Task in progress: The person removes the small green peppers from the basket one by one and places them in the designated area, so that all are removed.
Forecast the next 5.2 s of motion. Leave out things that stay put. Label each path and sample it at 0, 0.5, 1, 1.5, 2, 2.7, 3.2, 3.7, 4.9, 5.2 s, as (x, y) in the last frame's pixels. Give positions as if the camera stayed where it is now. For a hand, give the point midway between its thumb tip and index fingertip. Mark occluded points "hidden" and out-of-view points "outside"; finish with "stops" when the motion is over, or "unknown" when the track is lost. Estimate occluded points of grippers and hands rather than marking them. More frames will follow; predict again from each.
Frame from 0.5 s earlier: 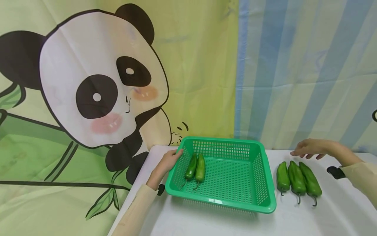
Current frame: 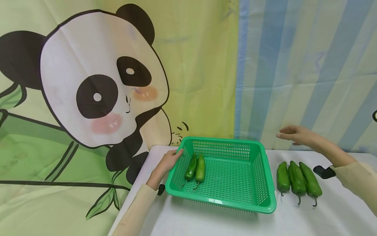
light green pepper: (200, 169) (200, 169) (200, 169) (200, 169) (200, 170) (201, 171) (202, 170) (205, 173) (231, 167) (239, 166)
right hand: (279, 134) (253, 135) (229, 146) (204, 150) (201, 158) (200, 161) (199, 158) (203, 161) (232, 155) (242, 154)

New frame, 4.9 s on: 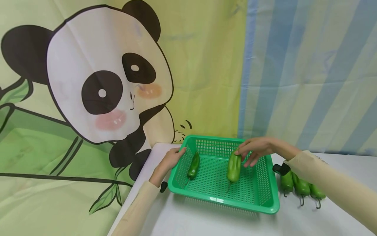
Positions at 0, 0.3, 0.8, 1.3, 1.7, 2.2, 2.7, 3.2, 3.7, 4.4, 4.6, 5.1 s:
light green pepper: (234, 167) (243, 166) (265, 171) (295, 181) (327, 191) (342, 204) (330, 188) (331, 187) (326, 183) stops
right hand: (236, 155) (246, 154) (265, 152) (300, 163) (325, 174) (337, 188) (322, 175) (321, 173) (318, 166) (306, 153) (295, 154) (270, 152)

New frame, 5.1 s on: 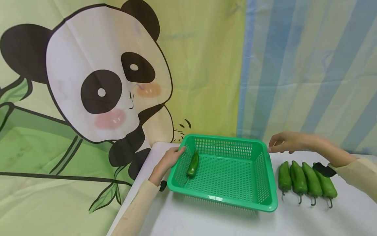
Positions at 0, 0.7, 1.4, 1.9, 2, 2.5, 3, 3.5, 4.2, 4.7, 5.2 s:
dark green pepper: (193, 165) (193, 165) (193, 165) (193, 165) (193, 165) (193, 165) (193, 166) (194, 168) (203, 170) (212, 169) (228, 164)
right hand: (268, 150) (241, 155) (220, 157) (209, 157) (206, 157) (197, 159) (193, 158) (192, 159) (200, 160) (215, 159) (234, 151)

